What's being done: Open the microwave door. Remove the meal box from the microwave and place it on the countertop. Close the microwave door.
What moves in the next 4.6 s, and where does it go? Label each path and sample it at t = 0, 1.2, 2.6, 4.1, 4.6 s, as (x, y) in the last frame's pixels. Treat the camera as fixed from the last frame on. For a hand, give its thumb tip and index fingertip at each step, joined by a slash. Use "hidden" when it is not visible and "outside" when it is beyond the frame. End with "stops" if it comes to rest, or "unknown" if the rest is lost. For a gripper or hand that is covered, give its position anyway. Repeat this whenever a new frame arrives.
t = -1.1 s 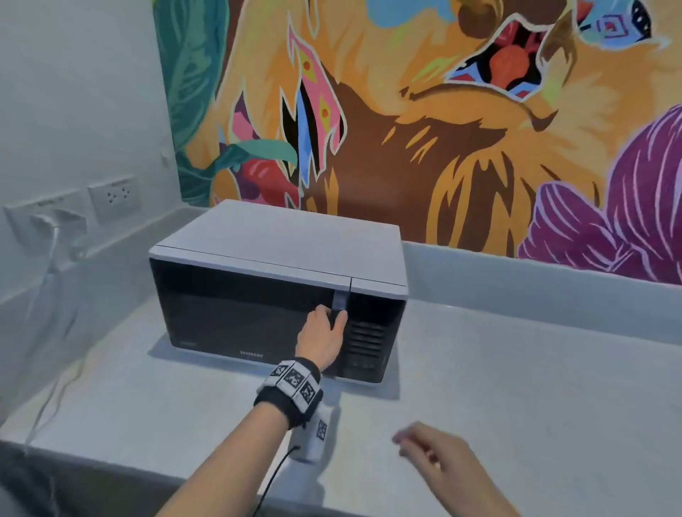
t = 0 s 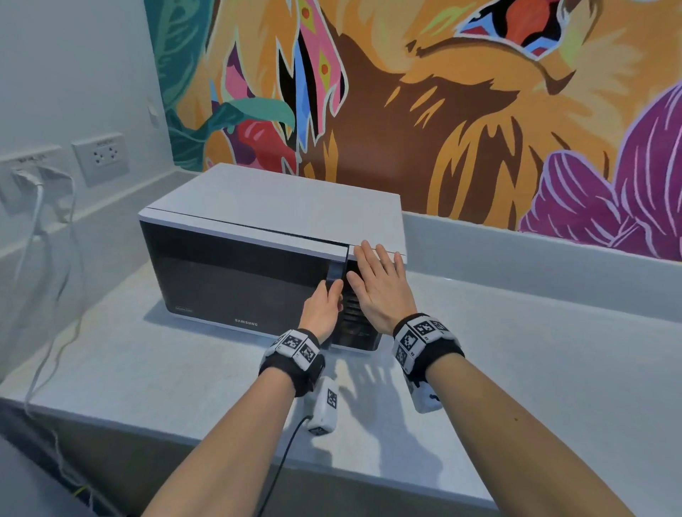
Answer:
black microwave door: (245, 279) (119, 307) (74, 331) (74, 331) (150, 329)
lidded plastic meal box: hidden (270, 273) (266, 273) (472, 424) (487, 419)
left hand: (339, 280)/(341, 298) (158, 354)/(89, 341) (243, 259)/(234, 261) (225, 326)/(216, 292) (154, 365)/(111, 367)
right hand: (352, 274)/(358, 247) (290, 340)/(280, 331) (286, 273)/(282, 272) (516, 408)/(539, 396) (389, 336)/(391, 309)

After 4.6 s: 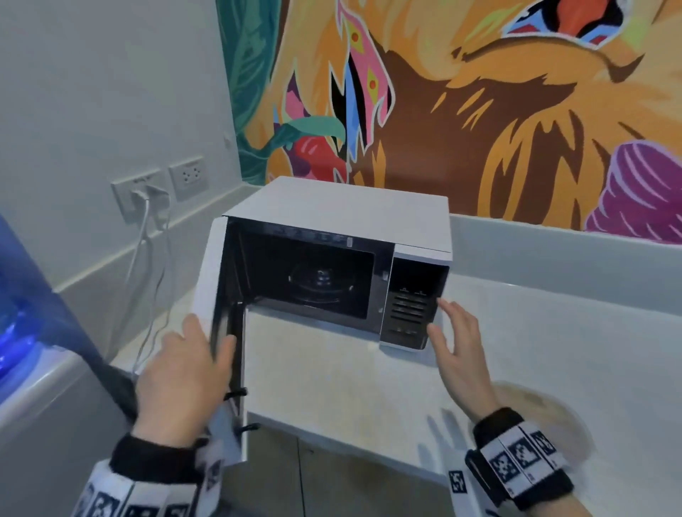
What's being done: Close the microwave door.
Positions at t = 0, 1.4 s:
black microwave door: (222, 320) (301, 283)
left hand: (232, 334)/(200, 334) (387, 292)/(375, 285)
right hand: (433, 326)/(435, 301) (391, 256)/(386, 242)

